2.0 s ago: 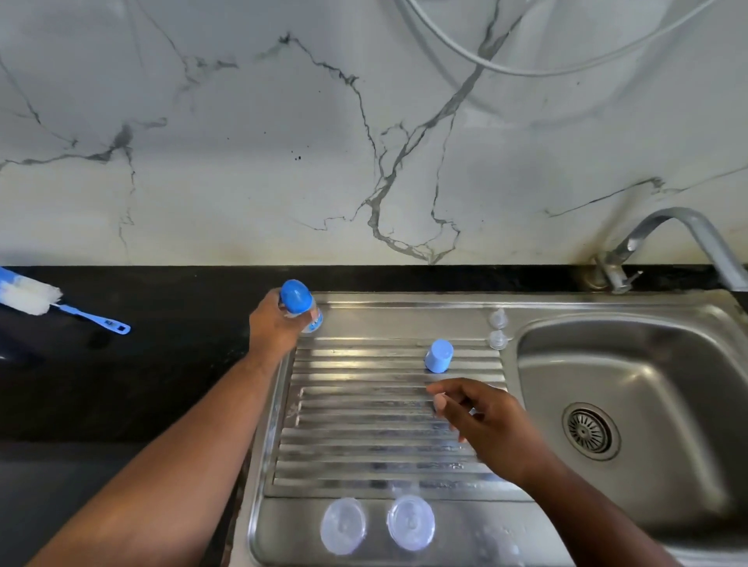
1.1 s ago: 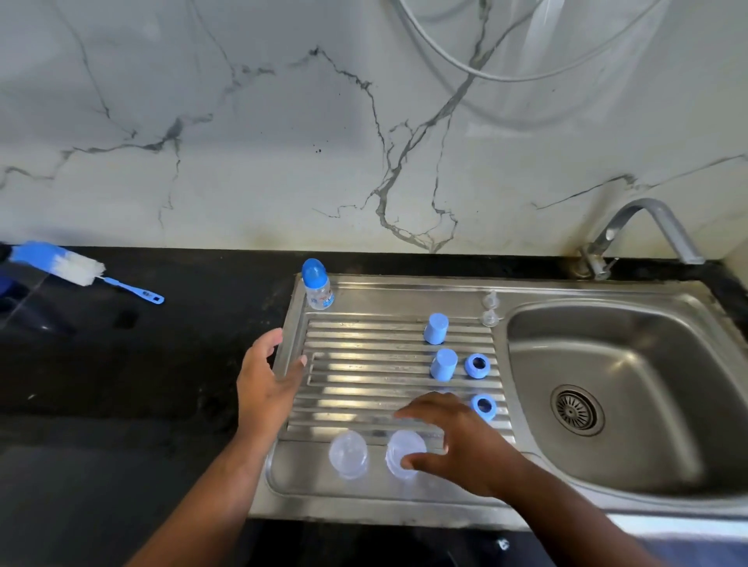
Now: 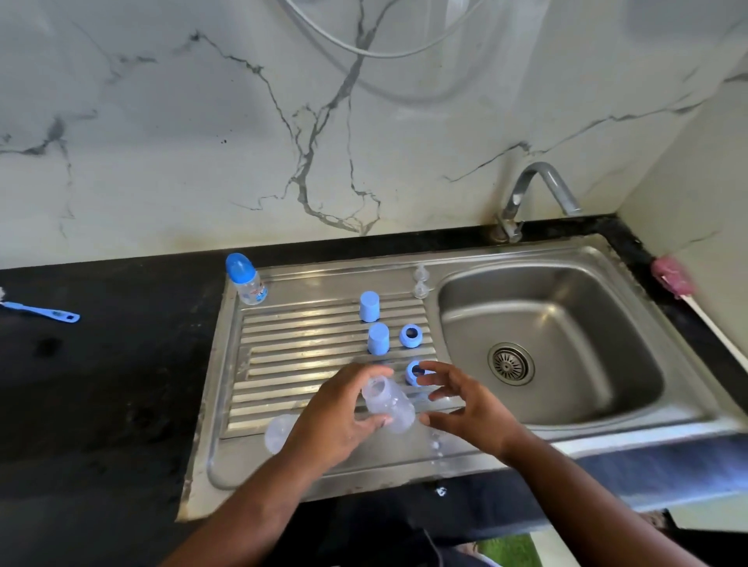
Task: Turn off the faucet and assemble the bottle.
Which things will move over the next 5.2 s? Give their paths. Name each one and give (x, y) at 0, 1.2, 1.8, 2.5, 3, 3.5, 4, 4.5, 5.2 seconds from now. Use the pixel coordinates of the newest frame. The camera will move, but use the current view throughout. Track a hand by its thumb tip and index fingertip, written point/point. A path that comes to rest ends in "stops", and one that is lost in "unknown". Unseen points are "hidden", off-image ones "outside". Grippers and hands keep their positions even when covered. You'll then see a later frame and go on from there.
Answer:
clear baby bottle body: (388, 403) (383, 430) stops
blue screw ring: (416, 373) (418, 372) (403, 365) (387, 353) (372, 335) (369, 331) (378, 354) (375, 369) (382, 379)
clear bottle nipple: (421, 290) (421, 290) (421, 290) (421, 290) (424, 288) (427, 288) (388, 335) (378, 366) (383, 380)
left hand: (394, 418)/(392, 370) (377, 413)/(373, 382) (373, 399)/(371, 362) (395, 371)/(388, 335) (379, 350)/(372, 320) (377, 345)/(370, 315) (387, 373)/(370, 324) (389, 387)/(366, 329) (390, 394)/(376, 342)
right hand: (421, 421)/(421, 368) (422, 385)/(412, 358) (408, 354)/(401, 359) (414, 328)/(401, 337) (416, 293)/(421, 280) (420, 284)/(423, 278) (395, 336)/(393, 332) (385, 380)/(382, 368) (393, 378)/(387, 380)

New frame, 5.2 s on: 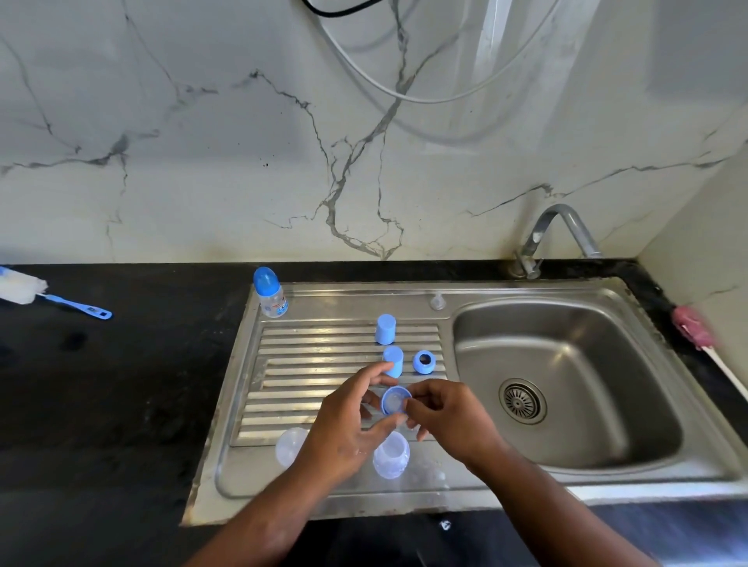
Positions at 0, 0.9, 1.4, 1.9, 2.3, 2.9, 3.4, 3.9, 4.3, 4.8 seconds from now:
clear baby bottle body: (392, 456) (392, 456) (392, 456) (392, 456) (392, 456) (392, 456) (389, 455) (391, 420) (374, 415) (356, 416)
blue screw ring: (396, 401) (376, 386) (374, 374) (379, 362) (380, 365) (392, 398) (425, 399) (425, 399) (404, 403) (383, 407)
clear bottle nipple: (396, 402) (392, 385) (389, 374) (393, 362) (396, 364) (411, 391) (446, 394) (445, 390) (424, 393) (405, 398)
left hand: (404, 417)/(394, 364) (387, 395)/(382, 369) (389, 382)/(384, 361) (395, 372)/(389, 347) (381, 363)/(398, 357) (393, 373)/(412, 394) (400, 481)/(403, 421) (412, 439)/(407, 400) (398, 435)/(392, 387) (379, 439)/(378, 388)
right hand: (407, 402)/(400, 403) (392, 387)/(384, 372) (395, 381)/(390, 374) (406, 367)/(403, 365) (400, 360)/(399, 350) (407, 395)/(403, 378) (440, 402)/(438, 386) (440, 399)/(434, 385) (418, 397)/(411, 384) (387, 409)/(381, 379)

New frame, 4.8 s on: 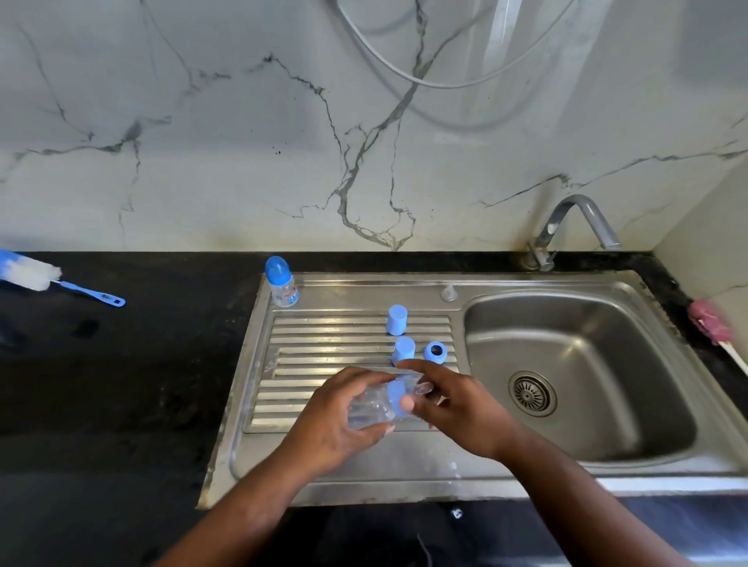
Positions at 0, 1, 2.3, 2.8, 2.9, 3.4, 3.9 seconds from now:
clear baby bottle body: (370, 404) (402, 412) (351, 353) (361, 367) (368, 376) (369, 390) (368, 391)
blue screw ring: (399, 396) (432, 405) (372, 343) (386, 360) (392, 368) (393, 380) hidden
clear bottle nipple: (421, 388) (456, 398) (389, 336) (398, 356) hidden hidden hidden
light blue bottle cap: (403, 350) (403, 350) (403, 352) (419, 352) (417, 360) (419, 372) (416, 373)
left hand: (394, 427)/(393, 377) (428, 436)/(419, 386) (370, 369)/(360, 333) (382, 387)/(372, 346) (388, 397)/(379, 353) (392, 412)/(383, 365) (396, 414)/(381, 366)
right hand: (403, 398)/(396, 368) (434, 396)/(435, 393) (411, 355)/(399, 334) (437, 362)/(430, 337) (436, 369)/(427, 344) (433, 376)/(423, 357) (419, 381)/(415, 343)

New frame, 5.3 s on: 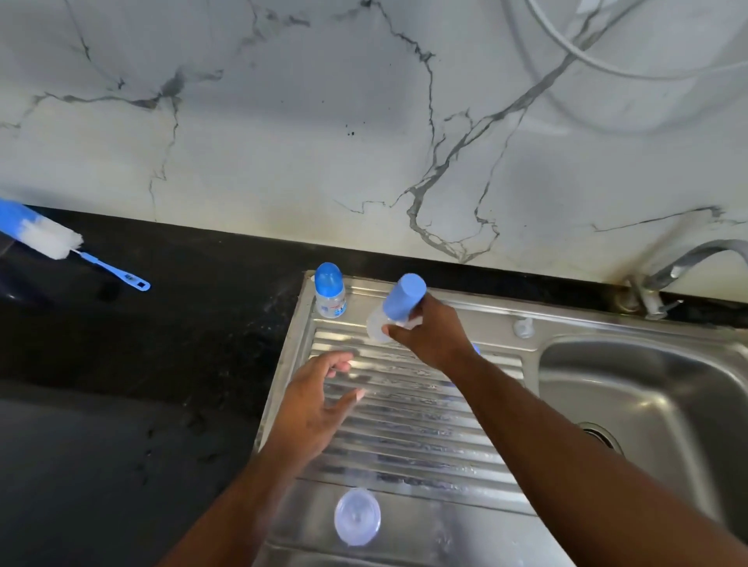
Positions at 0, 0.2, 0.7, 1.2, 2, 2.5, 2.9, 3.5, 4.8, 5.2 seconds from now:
clear baby bottle body: (385, 323) (370, 303) (363, 304) stops
clear baby bottle body: (358, 517) (358, 517) (358, 517) (358, 517) (390, 490) (448, 512) (459, 522) (465, 526) stops
blue screw ring: hidden hidden hidden (505, 406) (505, 406) (505, 406) (505, 406) (505, 406) (491, 454) (481, 437)
light blue bottle cap: (404, 297) (378, 276) (364, 273) stops
left hand: (363, 393)/(353, 356) (354, 387)/(347, 355) (347, 387)/(342, 359) (343, 423)/(340, 397) (368, 490)/(362, 474) (469, 561)/(464, 498) (481, 566)/(483, 506) (495, 534)/(473, 477) (521, 513)/(526, 454) (513, 478)/(509, 429)
right hand: (386, 328)/(402, 306) (367, 306)/(378, 282) (361, 309)/(372, 281) (395, 405)/(399, 374) (414, 539)/(416, 481) (514, 539)/(523, 472) (551, 534)/(559, 481) (534, 475)/(534, 438) (537, 459)/(503, 475) (534, 423)/(515, 425)

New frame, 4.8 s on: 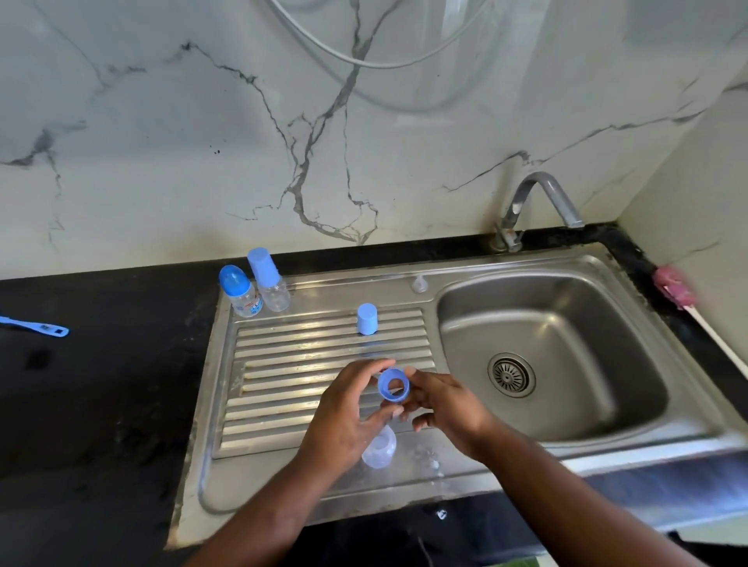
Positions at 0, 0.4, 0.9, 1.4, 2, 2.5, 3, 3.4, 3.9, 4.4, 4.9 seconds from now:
blue screw ring: (394, 385) (383, 374) (364, 364) (365, 361) (377, 379) (373, 386) (372, 391) (364, 383) (359, 375) (359, 363) (364, 391)
clear bottle nipple: (420, 284) (420, 284) (419, 282) (428, 282) (387, 352) (371, 389) (370, 395) (378, 386) (372, 377) (373, 368) (380, 386)
left hand: (399, 409)/(394, 362) (392, 387)/(383, 351) (372, 367)/(362, 337) (374, 364)/(363, 334) (390, 395)/(372, 357) (383, 408)/(362, 358) (365, 400)/(363, 366) (362, 397)/(369, 377) (362, 382)/(361, 361) (364, 367)/(363, 349) (359, 371)/(381, 389)
right hand: (409, 367)/(391, 390) (412, 346)/(400, 353) (417, 290)/(416, 268) (416, 284)/(415, 271) (389, 359)/(392, 345) (379, 380)/(378, 357) (373, 389)/(376, 391) (376, 391)/(367, 375) (373, 388)/(375, 385) (379, 373)/(382, 376) (375, 395)/(372, 377)

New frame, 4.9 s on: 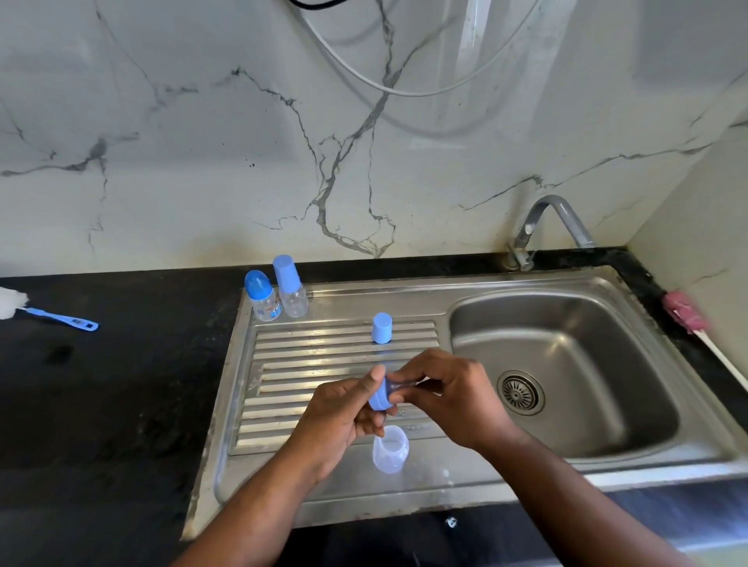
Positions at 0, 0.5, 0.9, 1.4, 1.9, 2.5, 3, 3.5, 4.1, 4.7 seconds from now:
clear baby bottle body: (390, 450) (390, 450) (390, 449) (383, 420) (366, 418) (363, 421) (368, 422) (368, 417) (353, 405) (329, 378)
blue screw ring: (380, 394) (395, 388) (437, 395) (428, 400) (401, 404) (399, 408) (405, 410) (405, 402) (384, 392) (353, 359)
clear bottle nipple: (399, 387) (417, 386) (459, 392) (448, 391) (436, 396) (421, 403) (428, 404) (428, 399) (401, 383) (367, 349)
left hand: (380, 370)/(400, 389) (385, 392)/(392, 397) (396, 472)/(391, 417) (399, 441)/(395, 395) (386, 438)/(385, 388) (384, 441)/(385, 390) (391, 446)/(390, 392) (390, 440)/(387, 385) (372, 420)/(365, 374) (347, 383)/(336, 352)
right hand: (394, 394)/(393, 376) (413, 396)/(412, 378) (453, 402)/(450, 385) (447, 403)/(438, 386) (411, 390)/(406, 382) (401, 411)/(396, 368) (403, 424)/(396, 369) (399, 416)/(396, 382) (382, 380)/(380, 375) (394, 339)/(371, 322)

